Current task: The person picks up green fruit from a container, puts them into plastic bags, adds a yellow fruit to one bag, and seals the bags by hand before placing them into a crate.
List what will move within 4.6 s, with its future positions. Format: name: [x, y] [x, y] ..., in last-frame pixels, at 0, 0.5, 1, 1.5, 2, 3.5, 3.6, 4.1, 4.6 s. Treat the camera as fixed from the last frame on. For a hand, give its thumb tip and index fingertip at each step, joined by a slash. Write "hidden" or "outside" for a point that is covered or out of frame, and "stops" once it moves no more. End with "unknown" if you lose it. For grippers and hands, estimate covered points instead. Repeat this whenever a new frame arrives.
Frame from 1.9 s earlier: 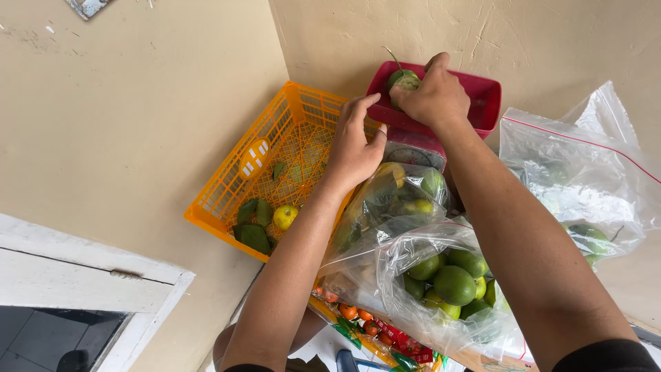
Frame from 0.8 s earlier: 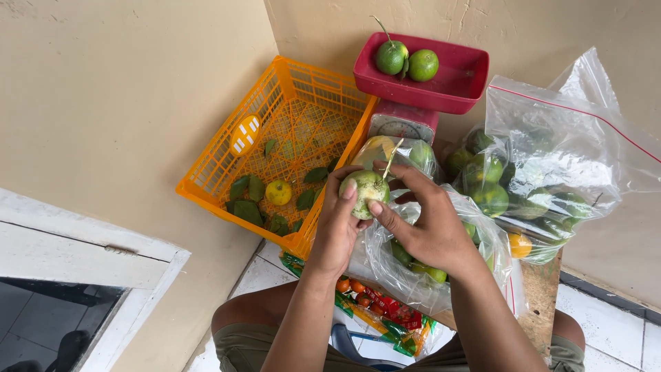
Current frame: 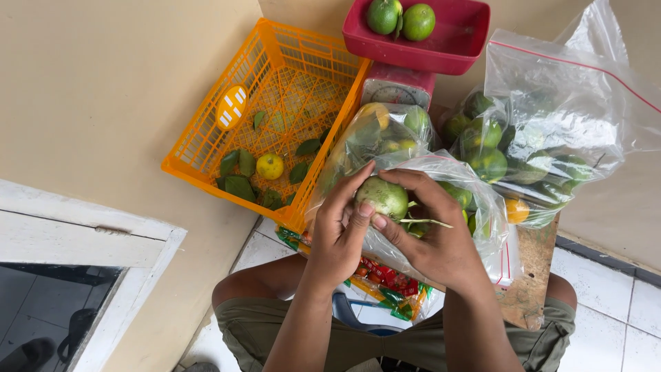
mottled pale green citrus fruit: [382, 198] [435, 200] [439, 184] [427, 182] stops
round green citrus fruit: [418, 22] [418, 22] [418, 22] [418, 22] [418, 22] [411, 14] [411, 17] [414, 7] [358, 114]
green citrus fruit with long stem: [384, 14] [384, 14] [384, 14] [384, 14] [384, 14] [392, 3] [388, 5] [387, 1] [387, 17]
left hand: [368, 203]/[374, 164] [391, 218]/[372, 183] [387, 215]/[375, 180] [385, 205]/[375, 173] [384, 207]/[367, 172] [390, 19]/[387, 8] [387, 25]/[397, 7] [389, 36]/[391, 9] [352, 126]/[349, 92]
right hand: [378, 219]/[382, 174] [426, 219]/[438, 184] [443, 199]/[450, 169] [431, 204]/[421, 175] [434, 202]/[431, 169] [401, 29]/[411, 11] [402, 32]/[419, 12] [393, 28]/outside [360, 101]/[347, 97]

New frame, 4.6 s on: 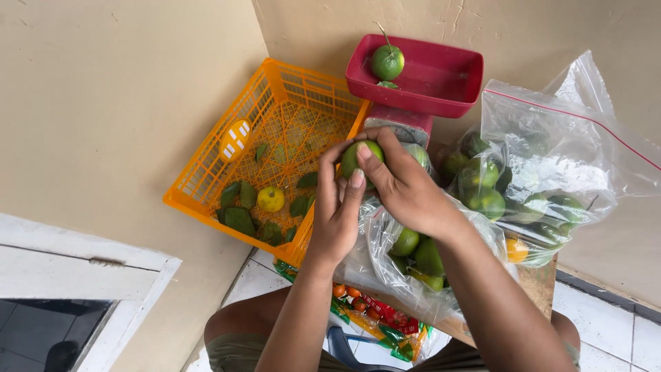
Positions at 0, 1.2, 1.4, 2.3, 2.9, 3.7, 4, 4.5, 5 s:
round green citrus fruit: [362, 161] [368, 233] [376, 239] [454, 239] [437, 246] [425, 246] [413, 242] [407, 242] [408, 242]
left hand: [356, 172]/[352, 138] [359, 247]/[358, 202] [363, 252]/[367, 206] [388, 246]/[380, 223] [385, 247]/[379, 227] [386, 246]/[381, 228] [385, 245]/[381, 229] [383, 244]/[382, 227] [379, 241]/[378, 225]
right hand: [364, 148]/[350, 142] [365, 250]/[375, 198] [377, 256]/[386, 208] [449, 251]/[458, 223] [418, 267]/[437, 225] [418, 243]/[433, 230] [398, 255]/[413, 222] [406, 262]/[409, 233] [419, 252]/[422, 231]

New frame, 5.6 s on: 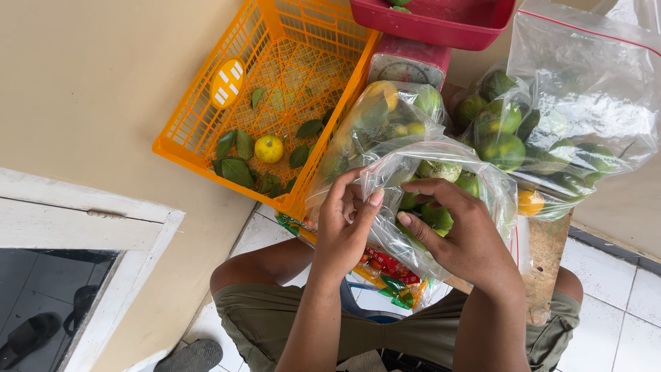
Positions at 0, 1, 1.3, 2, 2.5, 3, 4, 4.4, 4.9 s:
green citrus fruit with long stem: outside outside outside outside outside outside [362, 200] [343, 221] [323, 244]
left hand: [379, 195]/[369, 167] [403, 170]/[384, 132] [410, 158]/[394, 114] [393, 35]/[375, 20] [393, 98]/[390, 80] [353, 162]/[354, 144] [344, 208]/[355, 164] [335, 222]/[360, 175] [330, 255]/[354, 199]
right hand: [404, 216]/[403, 185] [412, 209]/[414, 176] [415, 192]/[415, 159] outside [381, 4]/outside outside [371, 217]/[372, 159] [346, 246]/[363, 192] [357, 271]/[371, 217]

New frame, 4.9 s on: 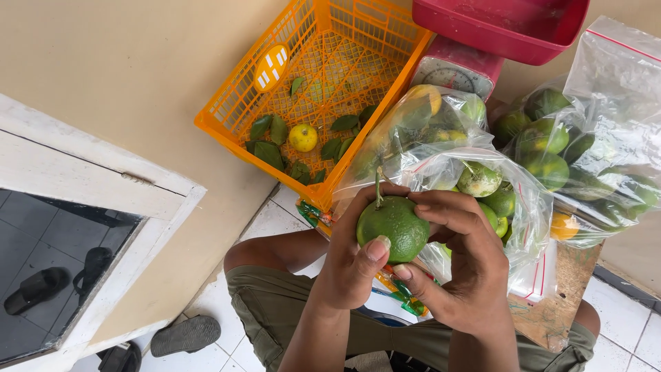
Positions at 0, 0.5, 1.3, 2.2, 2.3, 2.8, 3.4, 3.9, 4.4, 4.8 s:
green citrus fruit with long stem: [393, 229] [389, 238] [403, 229] [531, 212] [512, 216] [451, 192] [435, 204] [430, 211] [427, 215] [432, 217]
clear zip bag of green fruit: [477, 217] [477, 217] [477, 217] [477, 217] [477, 217] [477, 217] [473, 221] [472, 221] [467, 222] [463, 217]
left hand: [382, 244]/[402, 194] [385, 253]/[397, 200] [375, 243]/[409, 197] [425, 199]/[397, 165] [433, 208]/[400, 168] [419, 200]/[422, 196] [422, 201]/[421, 188] [418, 198]/[418, 175] [411, 193]/[404, 171] [408, 184]/[401, 173]
right hand: [399, 266]/[420, 214] [395, 272]/[413, 238] [424, 255]/[427, 207] [548, 217]/[566, 189] [516, 222]/[533, 193] [460, 193]/[469, 173] [459, 226]/[452, 208] [450, 215]/[440, 199] [438, 220]/[431, 198] [395, 195]/[384, 168]

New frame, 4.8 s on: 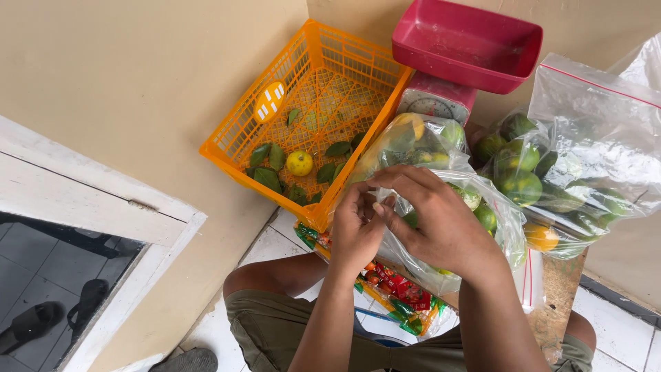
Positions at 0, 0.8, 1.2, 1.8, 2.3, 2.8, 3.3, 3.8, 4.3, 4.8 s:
clear zip bag of green fruit: [452, 232] [452, 232] [452, 232] [447, 233] [441, 233] [457, 225] [472, 212] [463, 213] [446, 216] [451, 214]
left hand: [393, 200]/[386, 191] [371, 182]/[359, 175] [356, 199]/[355, 198] [383, 227]/[385, 235] [379, 219]/[386, 220] [401, 202]/[407, 210] [442, 205]/[448, 204] [436, 208]/[439, 191] [418, 210]/[392, 191] [414, 226]/[379, 185]
right hand: [379, 209]/[368, 185] [358, 138]/[356, 125] [359, 133]/[354, 126] [351, 138]/[350, 133] [395, 157]/[393, 142] [510, 213]/[516, 233] [507, 186]/[519, 208] [516, 169]/[530, 168] [455, 225]/[485, 183] [435, 240]/[457, 208]

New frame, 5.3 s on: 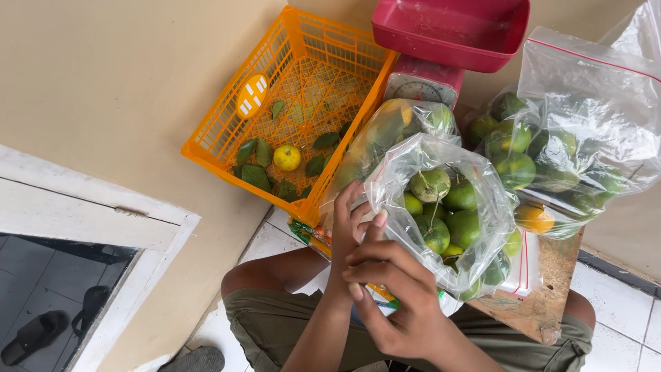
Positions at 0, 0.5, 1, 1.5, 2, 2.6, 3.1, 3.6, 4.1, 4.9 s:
clear zip bag of green fruit: [442, 215] [452, 198] stops
yellow citrus fruit: [287, 157] [287, 157] [296, 157] [296, 134] [296, 137] [304, 135] [307, 137] [309, 146] [303, 136] [301, 135]
left hand: [378, 216]/[360, 182] [264, 163]/[261, 152] [295, 170]/[296, 141] [315, 149]/[297, 119] [313, 149]/[286, 116] [313, 150]/[291, 116] [314, 155]/[294, 123] [284, 142]/[303, 128] [299, 147]/[295, 118] [285, 153]/[282, 115]
right hand: [357, 285]/[347, 277] [300, 152]/[290, 136] [303, 159]/[299, 144] [306, 129]/[306, 106] [296, 136]/[294, 119] [312, 123]/[300, 119] [300, 135]/[300, 126] [296, 143]/[290, 125] [295, 137]/[294, 119] [317, 146]/[301, 117]

